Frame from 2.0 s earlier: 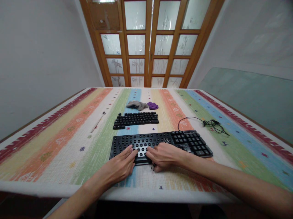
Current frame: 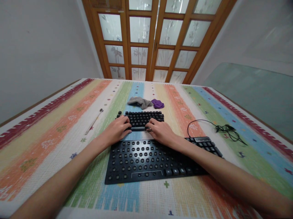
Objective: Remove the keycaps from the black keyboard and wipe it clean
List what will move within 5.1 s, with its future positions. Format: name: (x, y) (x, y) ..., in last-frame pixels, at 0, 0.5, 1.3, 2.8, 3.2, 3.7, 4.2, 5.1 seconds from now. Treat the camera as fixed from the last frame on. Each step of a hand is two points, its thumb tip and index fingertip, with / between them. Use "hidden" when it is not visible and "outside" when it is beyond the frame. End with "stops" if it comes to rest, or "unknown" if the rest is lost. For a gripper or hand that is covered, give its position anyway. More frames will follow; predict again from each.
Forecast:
wire keycap puller: (149, 129) (163, 120) (177, 129) (190, 168) (187, 169) (181, 169) (173, 160) (178, 156)
small black keycap: (168, 173) (168, 173) (168, 173) (168, 173) (168, 173) (168, 173) (168, 173) (168, 164)
left hand: (131, 130)/(130, 130) (132, 131)/(131, 129) (139, 130)/(137, 129) (176, 179)/(173, 171) (174, 178)/(173, 170) (171, 178)/(171, 171) (170, 179)/(171, 167) (170, 169)/(166, 167)
right hand: (150, 129)/(147, 128) (163, 123)/(160, 124) (180, 134)/(173, 136) (193, 172)/(186, 168) (189, 173)/(184, 170) (180, 173)/(177, 172) (171, 163)/(171, 166) (177, 156)/(173, 158)

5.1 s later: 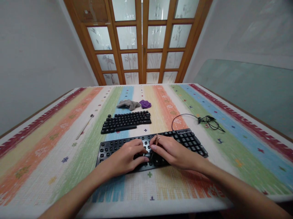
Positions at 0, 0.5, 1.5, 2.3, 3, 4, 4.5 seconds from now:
wire keycap puller: (154, 147) (167, 143) (171, 153) (167, 151) (158, 146) (166, 149) (171, 150)
small black keycap: (147, 155) (140, 126) stops
left hand: (149, 159)/(147, 158) (140, 128)/(139, 129) (139, 127)/(138, 126) (142, 146)/(142, 142) (146, 167)/(145, 162) (161, 168)/(157, 160) (162, 172)/(162, 165)
right hand: (152, 147)/(151, 150) (167, 144)/(164, 145) (167, 158)/(165, 158) (165, 152)/(164, 156) (153, 143)/(159, 151) (168, 149)/(162, 154) (175, 152)/(167, 156)

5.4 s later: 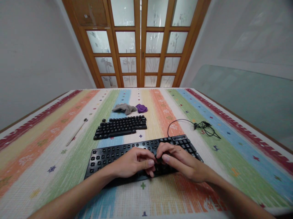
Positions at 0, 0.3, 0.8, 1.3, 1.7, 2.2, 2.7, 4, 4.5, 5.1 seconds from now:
wire keycap puller: (162, 158) (163, 154) (171, 147) (170, 147) (168, 150) (167, 150) (166, 151) (169, 161) (168, 161) (159, 156)
small black keycap: (152, 162) (152, 157) (139, 131) (138, 129) (138, 130) stops
left hand: (157, 163)/(156, 167) (152, 151)/(157, 158) (143, 135)/(142, 131) (141, 131)/(142, 128) (141, 132)/(140, 130) (141, 133)/(140, 131) (140, 132)/(139, 131) (137, 158)/(140, 155) (143, 179)/(146, 168) (145, 179)/(145, 167)
right hand: (164, 157)/(159, 162) (165, 153)/(160, 158) (175, 143)/(168, 145) (173, 144)/(167, 147) (172, 146)/(165, 149) (170, 147)/(164, 150) (170, 148)/(164, 151) (168, 162)/(166, 164) (168, 160)/(165, 164) (156, 155)/(159, 163)

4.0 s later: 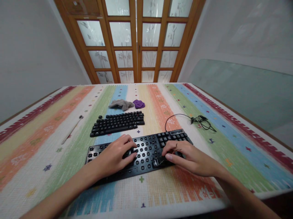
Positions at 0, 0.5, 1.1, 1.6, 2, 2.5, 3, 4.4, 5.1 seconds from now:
wire keycap puller: (167, 155) (166, 155) (157, 151) (158, 153) (160, 146) (159, 145) (161, 145) (165, 147) (165, 148)
small black keycap: (156, 163) (156, 163) (156, 163) (156, 163) (156, 161) (152, 159) (145, 135) (139, 124) (140, 124)
left hand: (135, 153)/(137, 151) (141, 173)/(144, 162) (143, 173)/(144, 161) (142, 173)/(144, 161) (143, 171)/(143, 162) (153, 164)/(149, 159) (145, 138)/(144, 137) (140, 127)/(140, 126) (141, 126)/(142, 127)
right hand: (166, 156)/(164, 158) (165, 154)/(163, 158) (154, 150)/(156, 157) (154, 154)/(155, 158) (157, 145)/(158, 151) (157, 141)/(158, 149) (161, 143)/(161, 150) (163, 147)/(163, 151) (163, 147)/(162, 151)

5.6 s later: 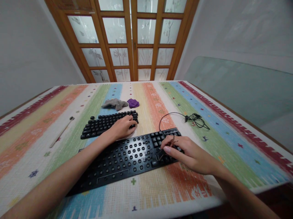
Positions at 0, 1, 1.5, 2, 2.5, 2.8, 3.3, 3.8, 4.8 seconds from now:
black keyboard: (135, 154) (135, 154) (126, 159) (121, 158) stops
wire keycap puller: (165, 149) (155, 165) (144, 160) (139, 147) (143, 143) (146, 142) (153, 136) (159, 134) (158, 135)
small black keycap: (154, 163) hidden hidden (139, 167) (136, 154) (138, 151) (138, 132) (137, 129) (137, 125)
left hand: (135, 127)/(137, 126) (140, 177)/(144, 145) (129, 180)/(136, 147) (123, 179)/(131, 146) (135, 160)/(136, 149) (138, 156)/(136, 154) (138, 134)/(138, 134) (138, 133)/(138, 131) (139, 127)/(138, 126)
right hand: (165, 149)/(163, 152) (153, 170)/(150, 169) (141, 165)/(142, 168) (135, 148)/(141, 155) (142, 142)/(142, 149) (144, 142)/(146, 150) (154, 135)/(153, 141) (159, 132)/(158, 139) (158, 133)/(157, 141)

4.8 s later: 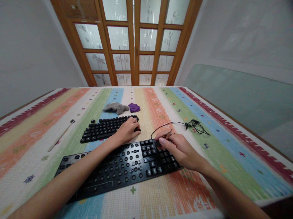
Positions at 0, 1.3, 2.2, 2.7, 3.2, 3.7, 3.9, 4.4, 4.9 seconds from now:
wire keycap puller: (159, 142) (170, 125) (179, 122) (190, 129) (171, 123) (149, 136) stops
black keyboard cable: (195, 125) (195, 125) (196, 124) (198, 130) (194, 132) stops
left hand: (140, 133)/(139, 131) (136, 142)/(137, 137) (133, 189)/(139, 148) (131, 185)/(139, 147) (133, 184)/(139, 146) (134, 185)/(139, 146) stops
right hand: (160, 140)/(159, 148) (172, 124)/(167, 126) (176, 121)/(179, 123) (184, 129)/(190, 133) (168, 118)/(165, 125) (144, 134)/(148, 138) (148, 136)/(152, 136) (150, 131)/(151, 135) (149, 134)/(150, 138)

